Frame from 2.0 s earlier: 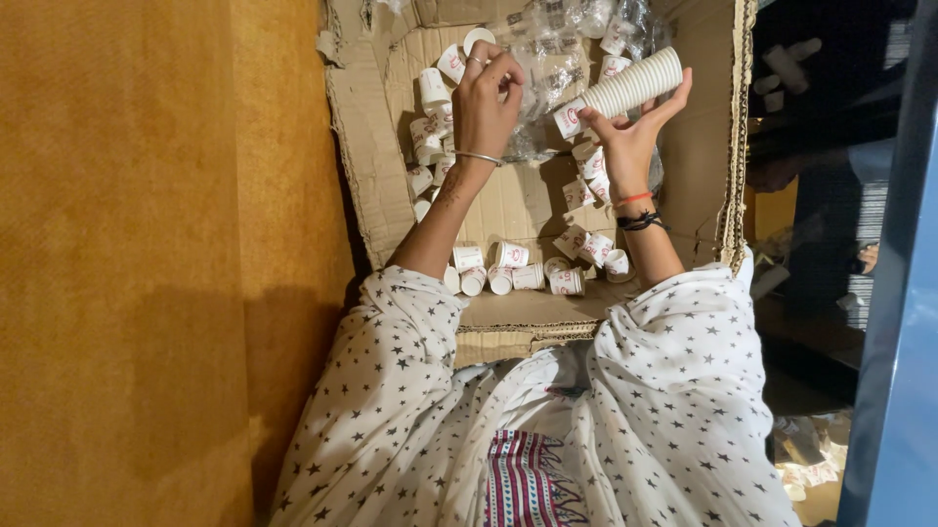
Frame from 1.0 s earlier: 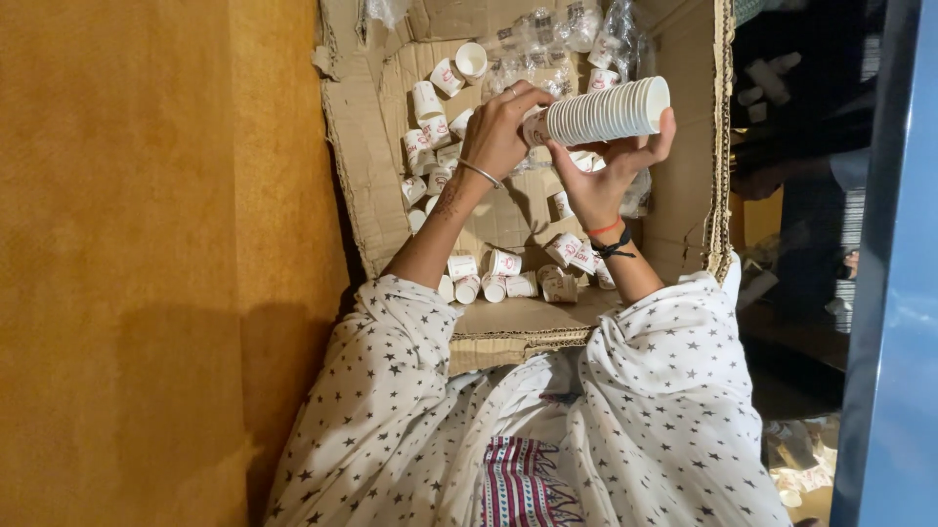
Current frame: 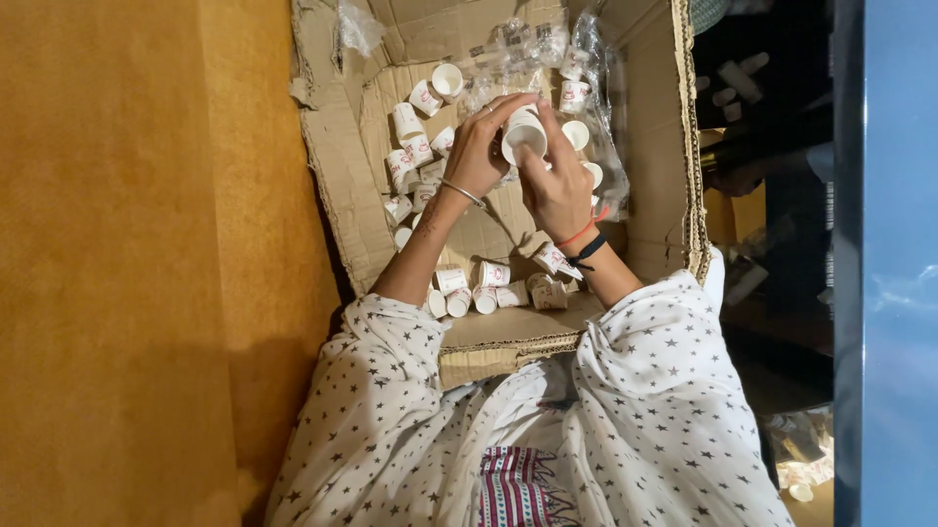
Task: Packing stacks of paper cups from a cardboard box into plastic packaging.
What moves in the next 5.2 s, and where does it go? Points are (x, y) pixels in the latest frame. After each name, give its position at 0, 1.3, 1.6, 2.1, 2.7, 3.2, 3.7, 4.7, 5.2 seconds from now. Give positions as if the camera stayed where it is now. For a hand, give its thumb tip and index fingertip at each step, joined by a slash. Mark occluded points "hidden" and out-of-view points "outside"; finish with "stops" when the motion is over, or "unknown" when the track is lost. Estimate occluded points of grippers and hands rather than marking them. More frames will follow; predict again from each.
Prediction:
tall stack of white paper cups: (525, 136) (518, 185) (518, 194) (539, 198) (531, 196) (540, 177) outside hidden hidden
clear plastic sleeve: (516, 158) (518, 185) (518, 194) (539, 198) (531, 196) (540, 177) outside hidden hidden
left hand: (507, 144)/(531, 96) (550, 175)/(554, 117) (546, 174)/(543, 143) (534, 162)/(527, 155) (535, 146)/(518, 132) (505, 108)/(501, 127) (501, 118)/(492, 119) (460, 171)/(433, 118) (437, 171)/(432, 147)
right hand: (525, 155)/(522, 150) (567, 131)/(583, 104) (566, 139)/(556, 151) (544, 148)/(540, 142) (527, 142)/(521, 136) (560, 219)/(567, 183) (739, 314)/(734, 199) (545, 114)/(571, 62) (535, 186)/(524, 168)

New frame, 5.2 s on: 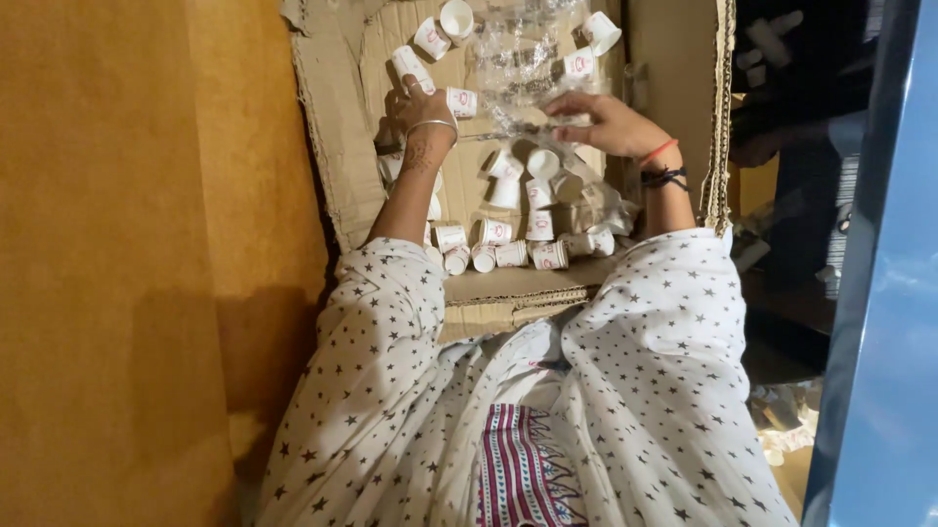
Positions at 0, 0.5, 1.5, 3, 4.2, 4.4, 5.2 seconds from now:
shorter stack of white paper cups: hidden hidden (502, 120) (472, 57) (515, 72) (517, 71) (529, 87)
handful of white paper cups: hidden hidden hidden (526, 154) (563, 104) (582, 94) (538, 89)
left hand: (444, 125)/(440, 97) (452, 146)/(433, 99) (491, 116)/(493, 88) (461, 30)/(469, 25) (519, 53)/(488, 43) (515, 49)/(489, 44) (525, 54)/(506, 55)
right hand: (552, 149)/(540, 130) (549, 254)/(511, 168) (482, 274)/(434, 260) (516, 172)/(494, 139) (591, 73)/(549, 47) (619, 51)/(568, 36) (555, 85)/(546, 64)

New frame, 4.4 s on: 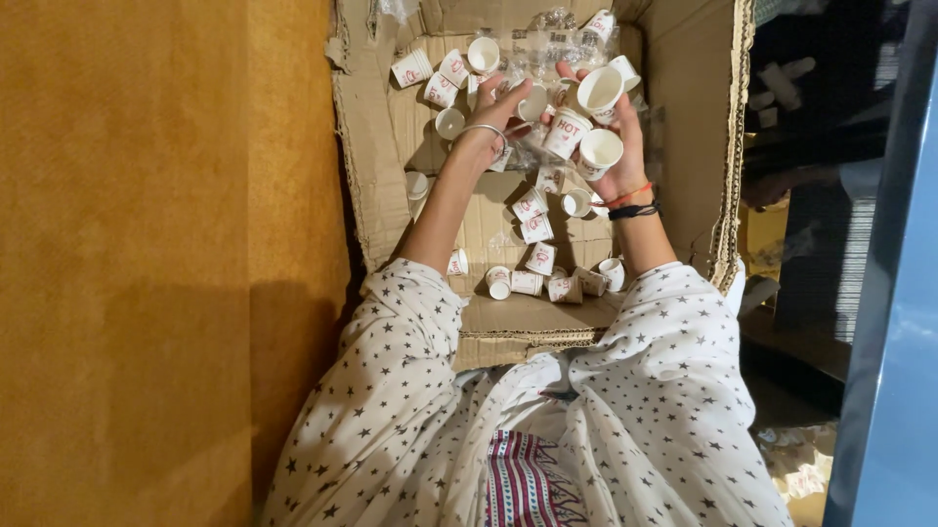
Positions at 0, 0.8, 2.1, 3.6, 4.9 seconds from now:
shorter stack of white paper cups: (529, 101) (540, 116) (504, 107) (505, 97) (506, 99)
handful of white paper cups: (589, 124) (548, 118) hidden hidden hidden
left hand: (528, 81)/(504, 76) (536, 85)/(519, 86) (515, 84)/(480, 66) (514, 76)/(490, 57) (511, 74)/(490, 61)
right hand: (625, 86)/(578, 70) (564, 115)/(556, 96) (514, 184)/(514, 152) (480, 258)/(480, 252) (468, 299)/(450, 292)

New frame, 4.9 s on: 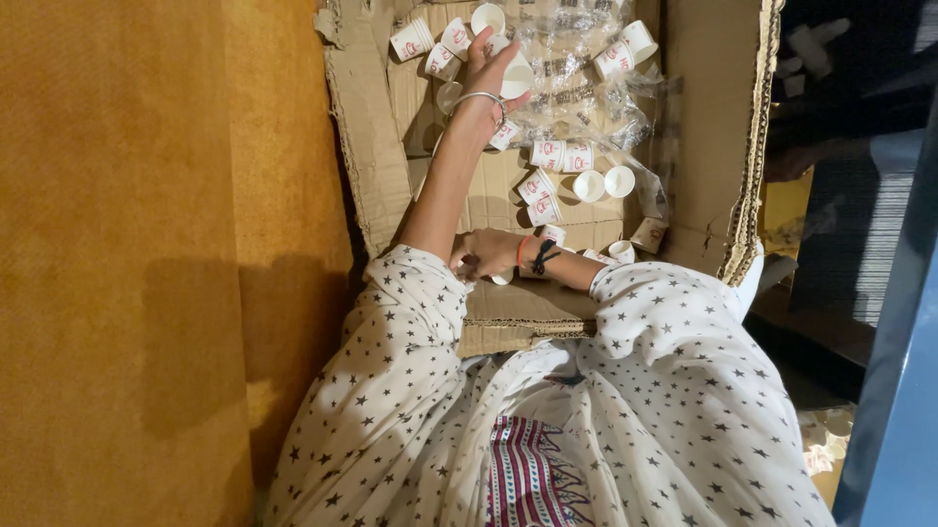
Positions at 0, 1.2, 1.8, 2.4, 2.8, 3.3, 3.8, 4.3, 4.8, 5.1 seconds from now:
shorter stack of white paper cups: (510, 70) (521, 68) (501, 70) (512, 72) (505, 58) (484, 56) (500, 64) (505, 74) (496, 60) (488, 54)
white paper cup with pink print: (548, 154) (548, 154) (542, 153) (546, 91) hidden hidden hidden hidden hidden hidden
left hand: (515, 43)/(492, 29) (521, 43)/(501, 49) (495, 31)/(472, 28) (525, 57)/(477, 38) (511, 41)/(461, 26) (499, 46)/(434, 21) (527, 62)/(461, 28) (526, 61)/(456, 52) (506, 43)/(443, 31) (500, 36)/(433, 27)
right hand: (473, 283)/(454, 275) (547, 100)/(552, 58) (527, 190)/(535, 171) (548, 102)/(566, 64) (535, 144)/(553, 132) (556, 108)/(558, 101) (554, 94)/(574, 97) (548, 104)/(564, 100) (540, 120)/(546, 94) (572, 149)/(578, 142)

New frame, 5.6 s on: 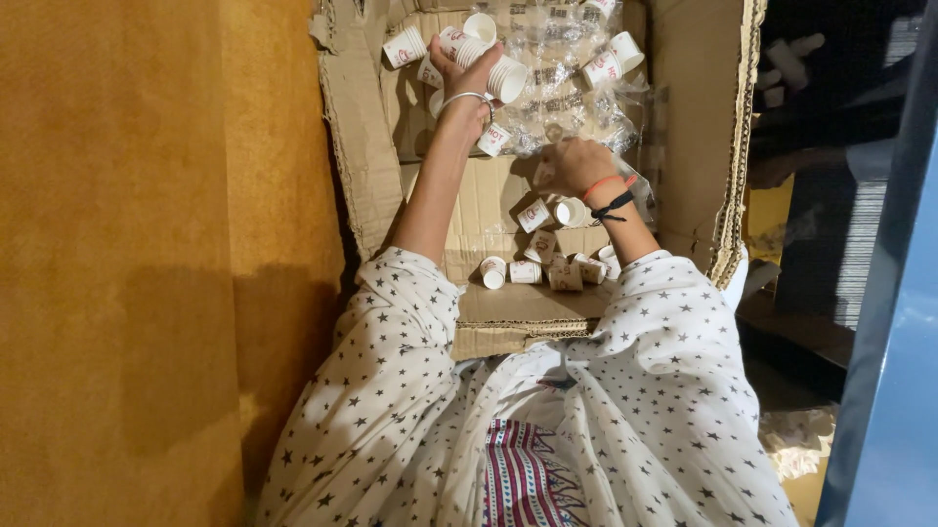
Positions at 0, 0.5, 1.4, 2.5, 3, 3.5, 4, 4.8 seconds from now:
shorter stack of white paper cups: (487, 66) (487, 64) (484, 60) (526, 94) (474, 67) (471, 55) (510, 64) (609, 55)
few nested white paper cups: (533, 215) (521, 221) (544, 106) hidden hidden hidden hidden hidden
left hand: (500, 48)/(434, 36) (502, 48)/(438, 31) (503, 51)/(430, 28) (534, 71)/(515, 37) (446, 21)/(460, 26) (459, 23)/(463, 31) (510, 41)/(468, 23) (555, 111)/(539, 108)
right hand: (543, 185)/(554, 162) (536, 228)/(527, 200) (531, 121)/(554, 97) (514, 157)/(536, 60) (483, 161)/(481, 131) (532, 107)/(531, 94) (564, 90)/(582, 54) (619, 66)/(613, 15)

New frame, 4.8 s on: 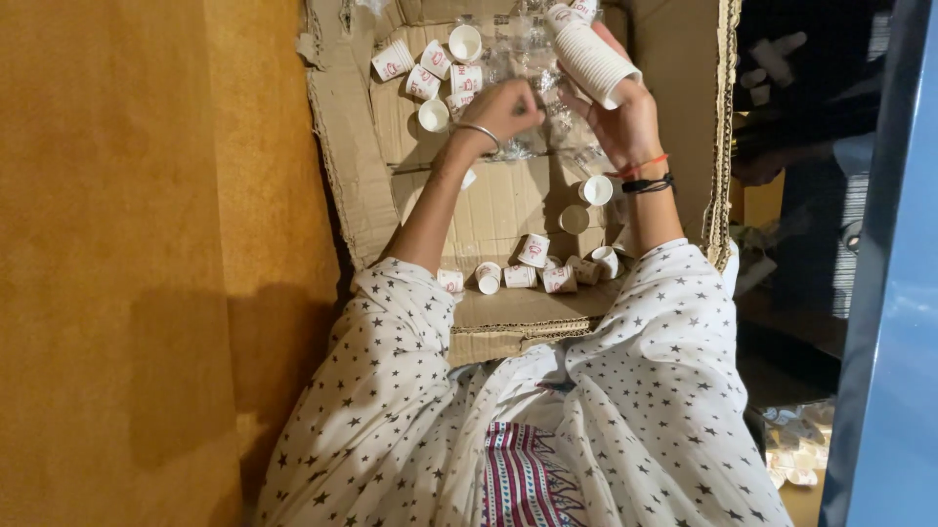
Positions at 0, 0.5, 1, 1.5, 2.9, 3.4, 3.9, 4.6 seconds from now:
shorter stack of white paper cups: (594, 62) (607, 49) (607, 48) (602, 56) (583, 99) (524, 127) (518, 129) outside
clear plastic sleeve: (525, 102) (524, 94) (529, 89) (537, 88) (583, 102) (524, 127) (518, 129) outside
left hand: (544, 117)/(529, 115) (513, 126)/(524, 116) (515, 105)/(519, 110) (527, 105)/(523, 91) (589, 127)/(598, 66) (526, 53)/(519, 67) (507, 42)/(519, 77) (531, 42)/(527, 12)
right hand: (604, 72)/(595, 22) (627, 54)/(605, 20) (633, 57)/(600, 29) (633, 56)/(603, 24) (587, 96)/(594, 75) (531, 130)/(532, 104) (528, 137)/(543, 56) outside

